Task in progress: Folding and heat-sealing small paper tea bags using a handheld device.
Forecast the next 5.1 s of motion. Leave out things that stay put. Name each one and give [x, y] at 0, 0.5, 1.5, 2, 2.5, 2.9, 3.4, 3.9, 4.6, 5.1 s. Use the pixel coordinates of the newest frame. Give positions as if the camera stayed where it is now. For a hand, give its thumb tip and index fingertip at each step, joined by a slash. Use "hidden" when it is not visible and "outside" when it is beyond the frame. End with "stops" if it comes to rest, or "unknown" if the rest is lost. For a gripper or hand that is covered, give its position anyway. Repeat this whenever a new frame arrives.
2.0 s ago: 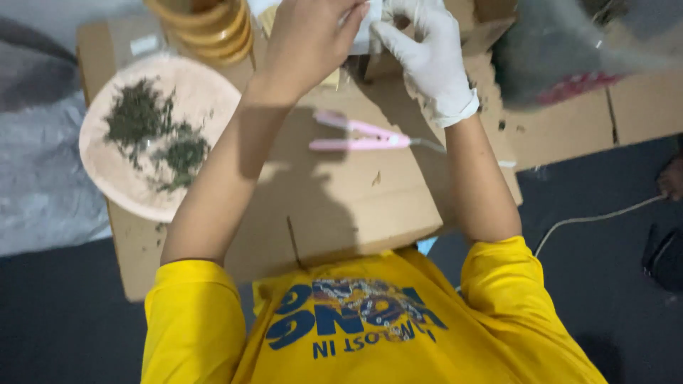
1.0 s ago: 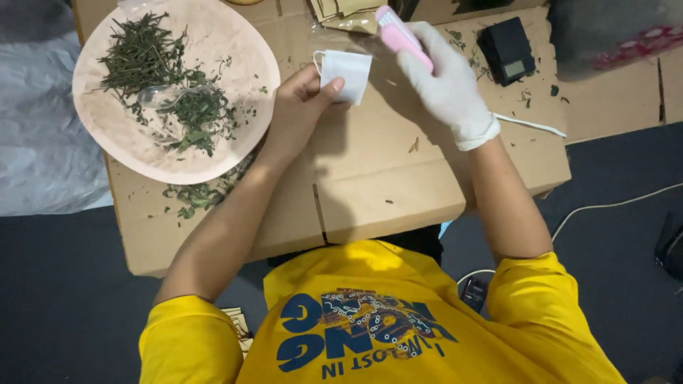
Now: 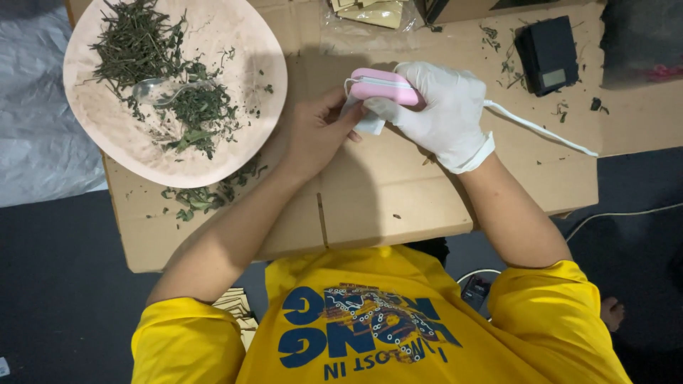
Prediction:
pink handheld heat sealer: [393, 89] [393, 89] [394, 98] [390, 102] [390, 100] [390, 102] [389, 98] [380, 84] [378, 87] [370, 91]
left hand: [366, 106]/[370, 105] [356, 113]/[365, 68] [365, 110]/[364, 82] [365, 110]/[365, 86] [369, 117]/[374, 86] [366, 114]/[373, 107] [365, 123]/[371, 126] [369, 108]/[366, 124] [371, 110]/[363, 81] [355, 74]/[363, 102]
right hand: [368, 96]/[396, 99] [365, 99]/[406, 91] [368, 108]/[394, 93] [375, 117]/[394, 104] [377, 108]/[393, 96] [369, 110]/[386, 92] [369, 109]/[390, 88] [365, 95]/[378, 65] [375, 96]/[382, 74] [365, 105]/[364, 73]

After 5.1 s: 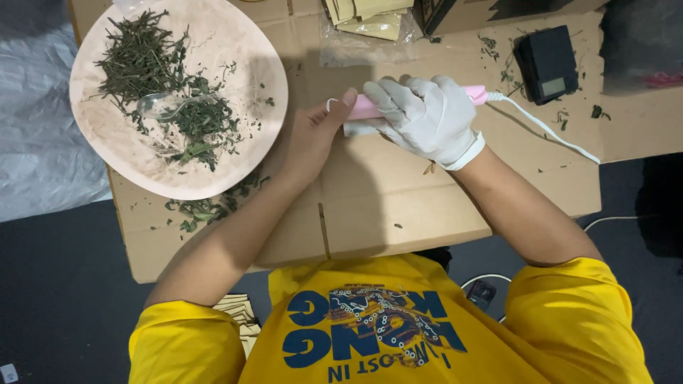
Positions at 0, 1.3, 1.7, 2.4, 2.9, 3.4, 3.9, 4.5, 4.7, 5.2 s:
pink handheld heat sealer: [371, 106] [371, 102] [368, 101] [384, 103] [402, 106] [393, 102] [380, 99] [371, 107] stops
left hand: [356, 89]/[364, 116] [360, 100]/[376, 99] [358, 98]/[359, 113] [367, 122]/[363, 86] [362, 122]/[359, 90] [363, 115]/[360, 83] [354, 94]/[363, 92] [354, 102]/[366, 111] stops
right hand: [367, 118]/[365, 87] [363, 103]/[360, 76] [366, 101]/[361, 75] [373, 112]/[376, 78] [397, 125]/[394, 74] [395, 102]/[402, 90] [383, 96]/[384, 74] [387, 96]/[377, 87] [383, 102]/[376, 86] [374, 100]/[374, 83]

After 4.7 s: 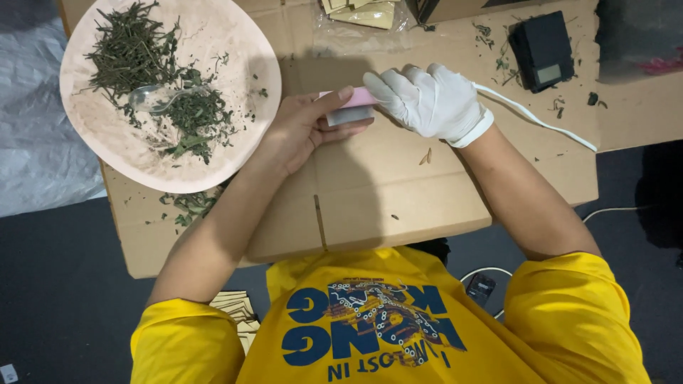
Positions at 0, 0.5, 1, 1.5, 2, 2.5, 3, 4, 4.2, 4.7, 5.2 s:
white paper tea bag with string: [349, 115] [346, 113] [345, 116] [364, 113] [366, 113] [362, 102] [362, 92] [364, 132] [363, 132] [362, 127] [361, 126]
pink handheld heat sealer: [364, 96] [362, 97] [361, 98] [390, 110] [389, 117] [387, 112] [389, 108] [391, 109] [390, 106] stops
left hand: [348, 93]/[361, 99] [349, 94]/[358, 100] [348, 94]/[358, 101] [368, 134]/[367, 100] [369, 136]/[367, 102] [371, 140]/[363, 65] [346, 117]/[346, 58] [358, 120]/[362, 100] [355, 126]/[356, 95] [359, 121]/[361, 122] [355, 120]/[356, 124]
right hand: [377, 92]/[369, 75] [368, 90]/[368, 72] [377, 88]/[359, 73] [374, 125]/[379, 76] [379, 119]/[382, 102] [383, 114]/[388, 95] [387, 113]/[384, 99] [400, 91]/[402, 78] [382, 121]/[382, 85] [386, 109]/[381, 88] [385, 105]/[379, 76]

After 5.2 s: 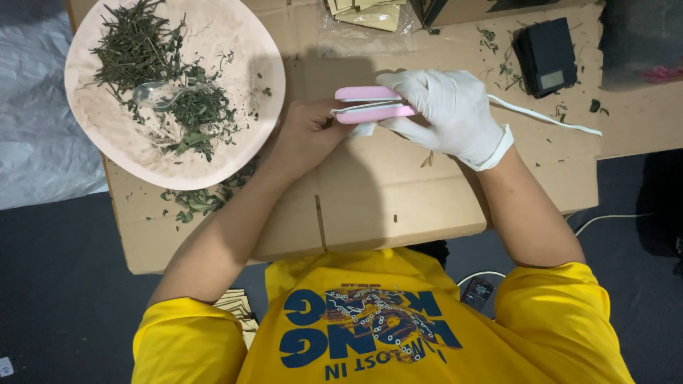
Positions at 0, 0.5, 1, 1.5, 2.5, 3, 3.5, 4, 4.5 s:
white paper tea bag with string: [364, 127] [366, 129] [363, 131] [346, 102] [378, 144] stops
pink handheld heat sealer: [391, 105] [393, 107] [389, 107] [402, 73] [384, 95] stops
tan paper envelope: hidden hidden hidden hidden hidden outside [365, 32] [380, 72] [370, 80]
left hand: [358, 120]/[359, 125] [360, 123]/[369, 116] [356, 120]/[331, 137] [347, 92]/[362, 97] [342, 125]/[300, 150] [349, 119]/[321, 145] [353, 98]/[342, 65] [380, 82]/[375, 16] [381, 112]/[368, 20]
right hand: [389, 106]/[384, 78] [394, 107]/[384, 81] [380, 108]/[381, 83] [381, 82]/[414, 56] [373, 98]/[393, 123] [351, 72]/[377, 14] unknown

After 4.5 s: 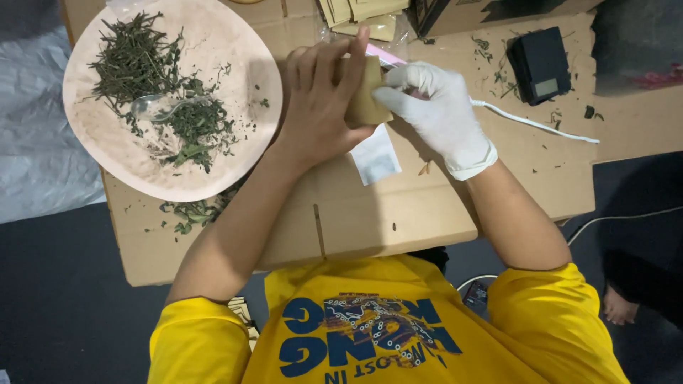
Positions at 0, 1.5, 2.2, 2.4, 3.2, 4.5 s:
pink handheld heat sealer: [391, 62] [391, 62] [391, 62] [391, 62] [414, 62] hidden
tan paper envelope: [366, 93] [377, 91] [379, 94] [379, 97] [322, 64] [348, 104]
left hand: [378, 123]/[363, 36] [363, 103]/[385, 48] [368, 105]/[382, 48] [365, 102]/[378, 55] [327, 70]/[320, 49] [376, 113]/[361, 66]
right hand: [379, 95]/[393, 103] [375, 95]/[375, 76] [362, 98]/outside [373, 91]/[390, 50] [386, 72]/[402, 27] [388, 102]/[375, 105]

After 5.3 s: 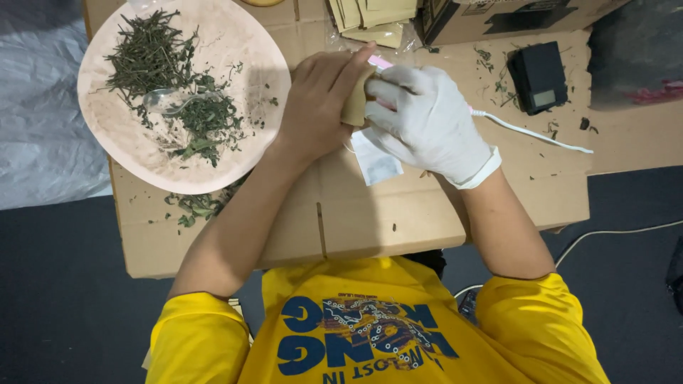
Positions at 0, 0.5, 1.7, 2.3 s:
white paper tea bag with string: [376, 159] [376, 159] [373, 159] [412, 69]
tan paper envelope: [356, 98] [351, 87] [335, 76] [335, 75]
left hand: [368, 103]/[372, 49] [390, 119]/[368, 50] [372, 97]/[340, 41] [348, 84]/[348, 36]
right hand: [367, 114]/[390, 114] [356, 133]/[384, 105] [364, 146]/[377, 143] [409, 67]/[419, 56]

